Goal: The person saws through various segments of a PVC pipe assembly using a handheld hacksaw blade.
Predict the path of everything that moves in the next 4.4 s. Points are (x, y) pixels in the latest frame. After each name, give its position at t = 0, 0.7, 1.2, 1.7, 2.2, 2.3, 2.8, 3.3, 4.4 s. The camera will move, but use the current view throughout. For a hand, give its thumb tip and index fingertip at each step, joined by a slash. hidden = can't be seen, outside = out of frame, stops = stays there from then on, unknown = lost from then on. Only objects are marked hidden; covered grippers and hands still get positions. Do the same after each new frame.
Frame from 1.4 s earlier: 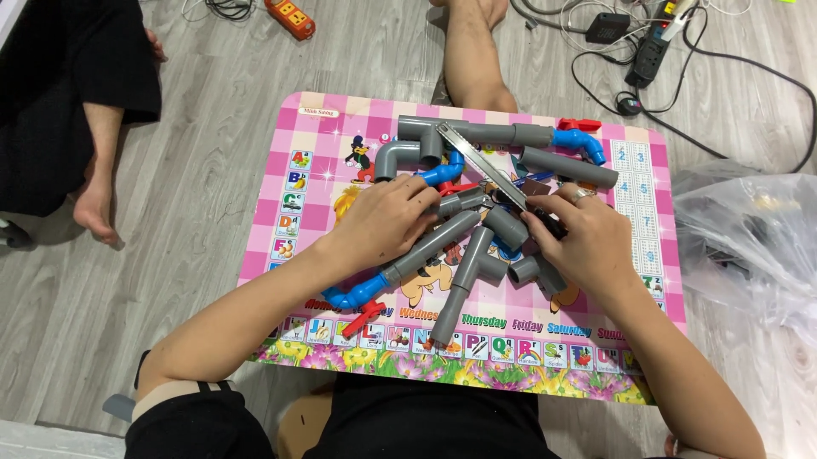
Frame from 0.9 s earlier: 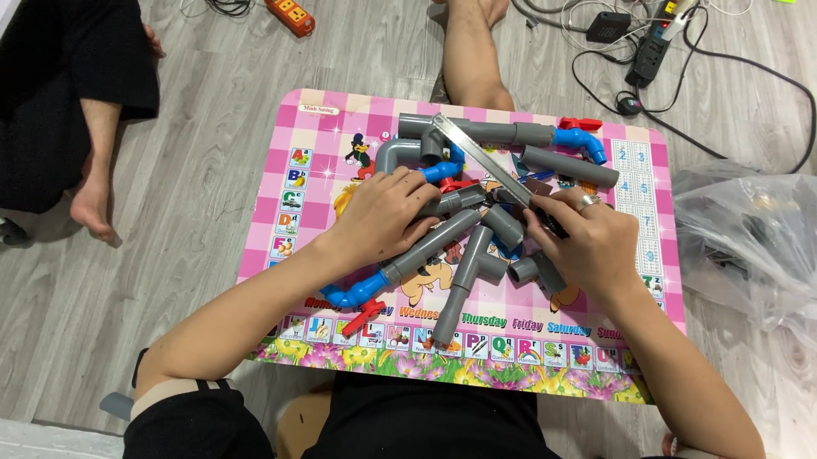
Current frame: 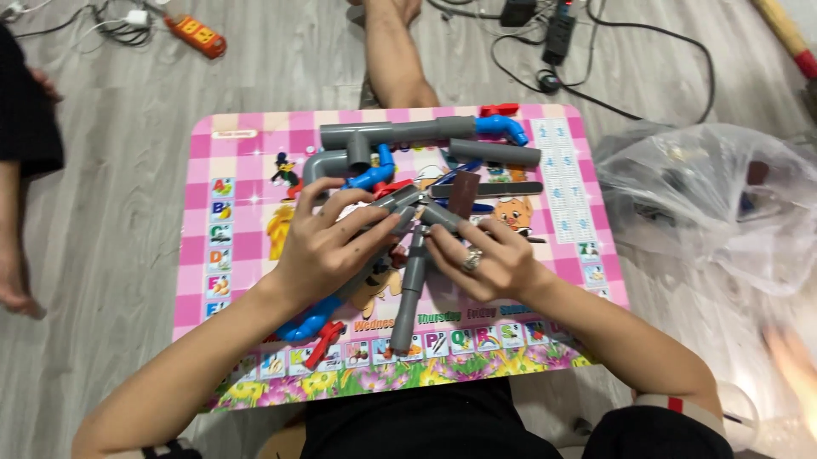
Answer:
hacksaw with black handle: (431, 233) (439, 231) (451, 226) (454, 219) (458, 213) (460, 213) (462, 209) (471, 198) (454, 155)
left hand: (399, 228)/(398, 218) (394, 222)/(391, 221) (386, 210)/(381, 216) (383, 205)/(373, 212) (370, 197)/(366, 206) (370, 196)/(366, 204) (369, 196)/(364, 204) (353, 189)/(346, 196) (332, 197)/(339, 192)
right hand: (440, 243)/(432, 242) (448, 241)/(442, 240) (457, 238)/(453, 237) (465, 228)/(459, 230) (467, 222)/(466, 223) (470, 218)/(469, 221) (475, 216)/(474, 219) (489, 198)/(488, 205) (494, 186)/(497, 170)

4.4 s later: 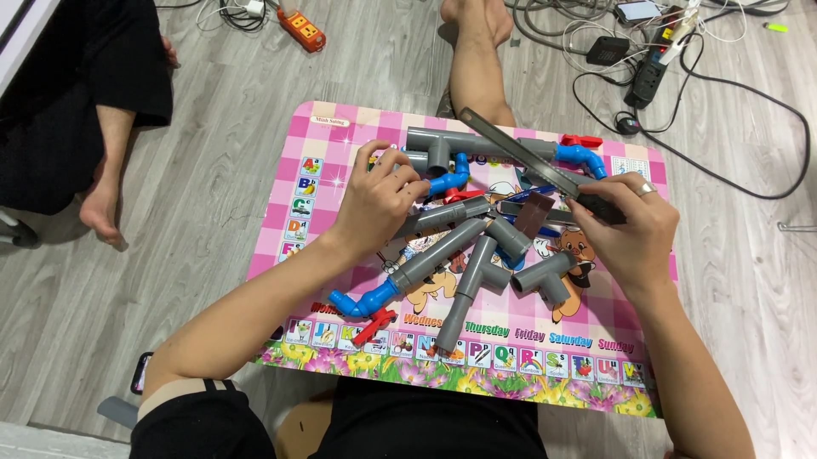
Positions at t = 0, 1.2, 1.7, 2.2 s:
hacksaw with black handle: (541, 167) (528, 186) (525, 194) (525, 194)
left hand: (419, 186)/(426, 182) (436, 192)/(428, 191) (432, 197)/(427, 196) (428, 197)/(429, 199)
right hand: (576, 203)/(584, 188) (569, 211)/(570, 195) (567, 224)/(564, 207) (567, 223)/(564, 208)

